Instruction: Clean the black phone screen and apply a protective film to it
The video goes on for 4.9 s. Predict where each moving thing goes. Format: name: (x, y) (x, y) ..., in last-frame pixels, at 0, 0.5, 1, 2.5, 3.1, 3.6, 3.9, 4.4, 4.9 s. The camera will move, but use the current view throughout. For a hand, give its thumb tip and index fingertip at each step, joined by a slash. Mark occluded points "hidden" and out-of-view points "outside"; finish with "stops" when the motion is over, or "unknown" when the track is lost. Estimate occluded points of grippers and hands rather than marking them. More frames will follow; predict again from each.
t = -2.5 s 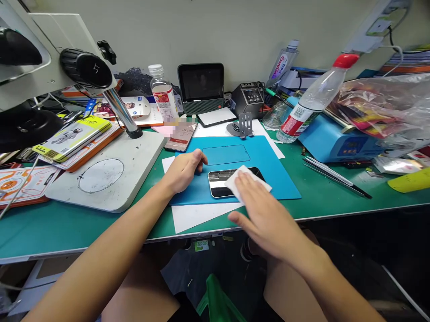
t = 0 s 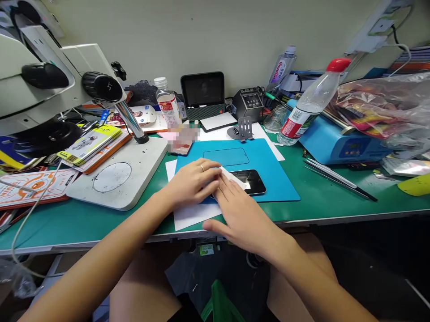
white cleaning wipe: (227, 182) (233, 185) (237, 186) (223, 188) (233, 182) (237, 181) (240, 186) (243, 186) (245, 183)
left hand: (221, 184)/(225, 176) (258, 219)/(252, 183) (261, 215)/(248, 184) (249, 216)/(233, 185) (272, 215)/(244, 179) (274, 214)/(252, 181) (262, 217)/(254, 188) (277, 223)/(261, 187) (280, 209)/(260, 179)
right hand: (205, 222)/(212, 180) (230, 219)/(219, 186) (270, 198)/(267, 169) (272, 200)/(261, 171) (270, 201)/(259, 173) (284, 204)/(282, 165) (275, 199)/(265, 172) (277, 206)/(271, 166) (284, 214)/(289, 163)

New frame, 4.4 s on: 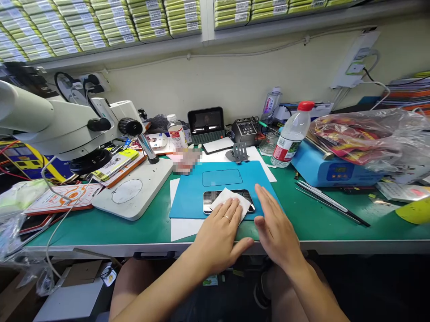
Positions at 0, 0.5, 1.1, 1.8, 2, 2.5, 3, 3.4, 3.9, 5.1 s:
white cleaning wipe: (231, 203) (234, 200) (242, 203) (238, 202) (233, 202) (220, 206) (228, 200) (206, 192) (206, 198) (235, 195)
left hand: (259, 239)/(247, 205) (263, 226)/(248, 197) (262, 236)/(257, 210) (242, 225)/(251, 214) (237, 228)/(246, 213) (216, 229)/(230, 214) (234, 227)/(238, 207) (218, 205)/(215, 191) (222, 212)/(215, 193) (225, 216)/(244, 197)
right hand: (254, 221)/(254, 186) (258, 228)/(266, 184) (275, 238)/(273, 184) (271, 233)/(268, 183) (266, 229)/(266, 183) (261, 224)/(263, 184) (248, 208)/(250, 192) (243, 208)/(250, 190) (243, 208)/(250, 190) (247, 208)/(255, 188)

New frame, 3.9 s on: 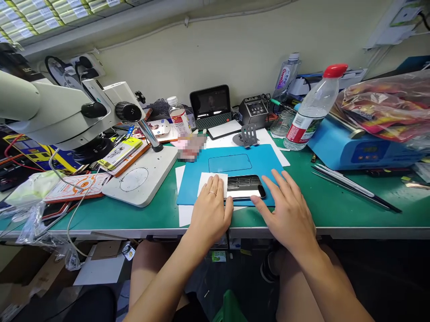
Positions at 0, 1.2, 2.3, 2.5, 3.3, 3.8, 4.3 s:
white cleaning wipe: (213, 185) (244, 181) (214, 194) (221, 187) (215, 183) (228, 183) (252, 184)
left hand: (231, 199)/(222, 180) (234, 203)/(254, 183) (208, 220)/(226, 196) (225, 213)/(230, 189) (227, 195)/(222, 177) (253, 198)/(238, 178) (279, 205)/(265, 181)
right hand: (253, 195)/(262, 176) (258, 194)/(268, 173) (276, 211)/(276, 168) (274, 208)/(275, 169) (268, 206)/(272, 168) (273, 207)/(278, 167) (287, 211)/(282, 168)

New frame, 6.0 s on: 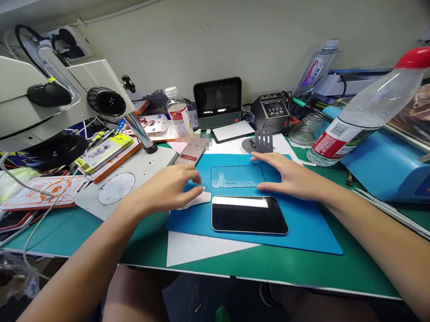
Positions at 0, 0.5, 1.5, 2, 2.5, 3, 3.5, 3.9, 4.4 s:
clear black-edged screen protector: (238, 176) (238, 176) (239, 177) (241, 178) (251, 209) (250, 215) stops
left hand: (206, 188)/(201, 187) (221, 188)/(223, 165) (221, 190)/(225, 162) (221, 190)/(225, 165) (231, 223)/(240, 193) (228, 225)/(241, 193) (228, 226)/(240, 194) (226, 221)/(236, 194) (227, 221)/(238, 195)
right hand: (256, 186)/(248, 152) (254, 185)/(245, 155) (258, 188)/(248, 151) (262, 188)/(253, 146) (284, 225)/(270, 183) (284, 239)/(267, 196) (284, 238)/(267, 197) (283, 233)/(266, 193) (283, 232)/(265, 193)

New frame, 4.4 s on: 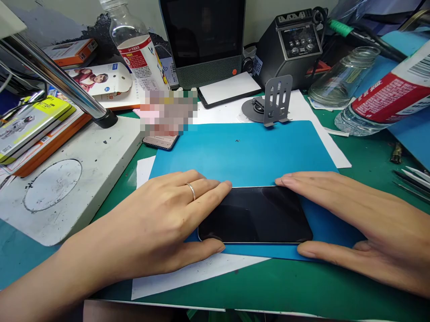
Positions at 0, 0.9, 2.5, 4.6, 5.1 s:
clear black-edged screen protector: (253, 215) (253, 214) (308, 235) (261, 215) (258, 215)

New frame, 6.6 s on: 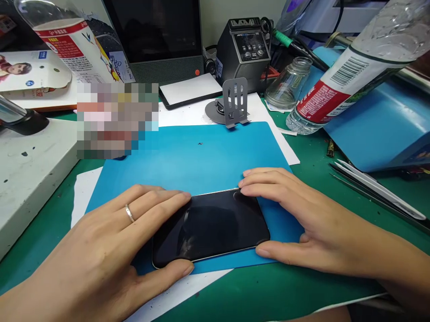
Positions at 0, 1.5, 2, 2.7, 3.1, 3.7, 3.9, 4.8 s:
white cleaning wipe: hidden (145, 190) (145, 190) (145, 190) (145, 190) (143, 187) (156, 190) (197, 184)
clear black-edged screen protector: (210, 227) (213, 220) (213, 223) (213, 214) stops
left hand: (185, 253)/(193, 197) (180, 248)/(190, 201) (178, 251)/(189, 200) (163, 291)/(173, 197) (85, 189)/(106, 185) (86, 243)/(109, 229) (100, 259)/(125, 240) (207, 281)/(212, 228)

